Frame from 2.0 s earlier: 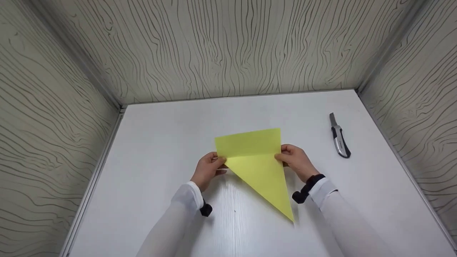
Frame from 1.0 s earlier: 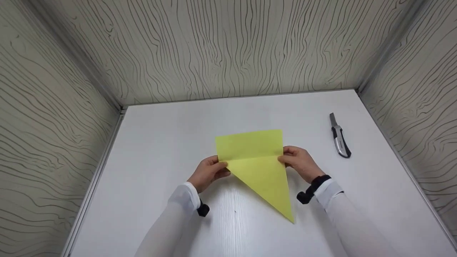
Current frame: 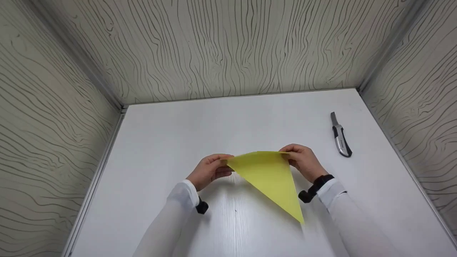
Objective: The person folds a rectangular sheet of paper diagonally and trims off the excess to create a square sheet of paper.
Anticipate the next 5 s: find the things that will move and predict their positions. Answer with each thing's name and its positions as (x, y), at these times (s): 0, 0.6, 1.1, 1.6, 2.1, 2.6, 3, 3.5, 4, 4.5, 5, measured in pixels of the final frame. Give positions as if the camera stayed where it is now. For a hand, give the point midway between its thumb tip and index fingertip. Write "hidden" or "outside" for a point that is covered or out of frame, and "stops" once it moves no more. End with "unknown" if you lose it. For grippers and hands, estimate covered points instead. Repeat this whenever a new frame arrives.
yellow sheet of paper: (268, 171) (267, 172) (267, 174) (264, 175) stops

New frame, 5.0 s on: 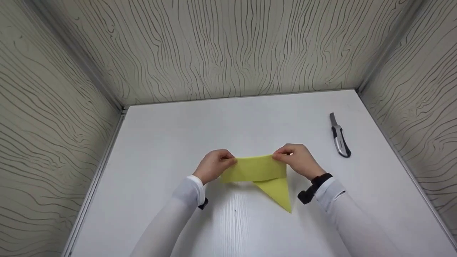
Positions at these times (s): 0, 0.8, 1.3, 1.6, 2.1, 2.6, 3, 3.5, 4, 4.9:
left hand: (242, 168) (250, 168) (252, 169) (255, 170) (252, 170) (250, 169) (247, 169) (246, 168) (245, 169) (242, 169)
right hand: (278, 162) (272, 164) (263, 168) (259, 167) (264, 169) (266, 166) (271, 165) (276, 163) stops

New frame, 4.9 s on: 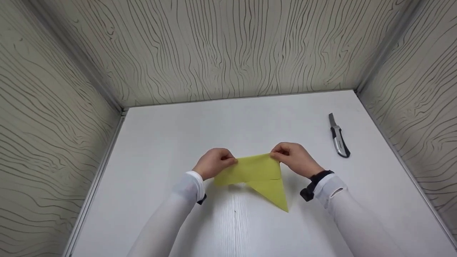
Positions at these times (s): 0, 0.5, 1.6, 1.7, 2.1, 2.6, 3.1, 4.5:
left hand: (241, 170) (239, 168) (232, 166) (232, 165) (230, 166) (229, 165) (228, 165) (249, 168)
right hand: (276, 162) (279, 160) (284, 159) (284, 159) (286, 158) (287, 157) (288, 156) (271, 160)

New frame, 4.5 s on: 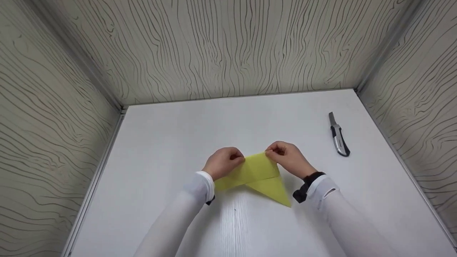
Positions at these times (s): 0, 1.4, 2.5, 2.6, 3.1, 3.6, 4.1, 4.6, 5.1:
left hand: (249, 167) (232, 164) (265, 188) (264, 188) (263, 187) (260, 185) unknown
right hand: (271, 159) (276, 162) (275, 165) (276, 165) (270, 175) (271, 171) (320, 153) (335, 150) (335, 151)

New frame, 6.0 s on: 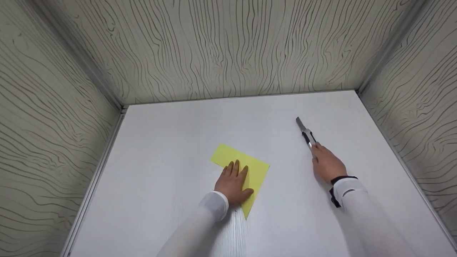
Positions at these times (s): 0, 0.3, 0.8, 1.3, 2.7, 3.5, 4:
silver and black utility knife: (309, 140) (303, 145) (296, 154) (296, 153) (290, 134) (279, 171) (282, 176)
right hand: (318, 158) (312, 164) (305, 173) (301, 163) (296, 144) (285, 181) (287, 186)

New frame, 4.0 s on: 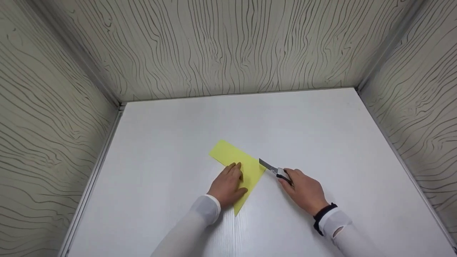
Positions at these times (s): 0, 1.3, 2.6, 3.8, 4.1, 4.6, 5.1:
left hand: (249, 189) (253, 182) (246, 177) (245, 177) (245, 177) (249, 181) (253, 180)

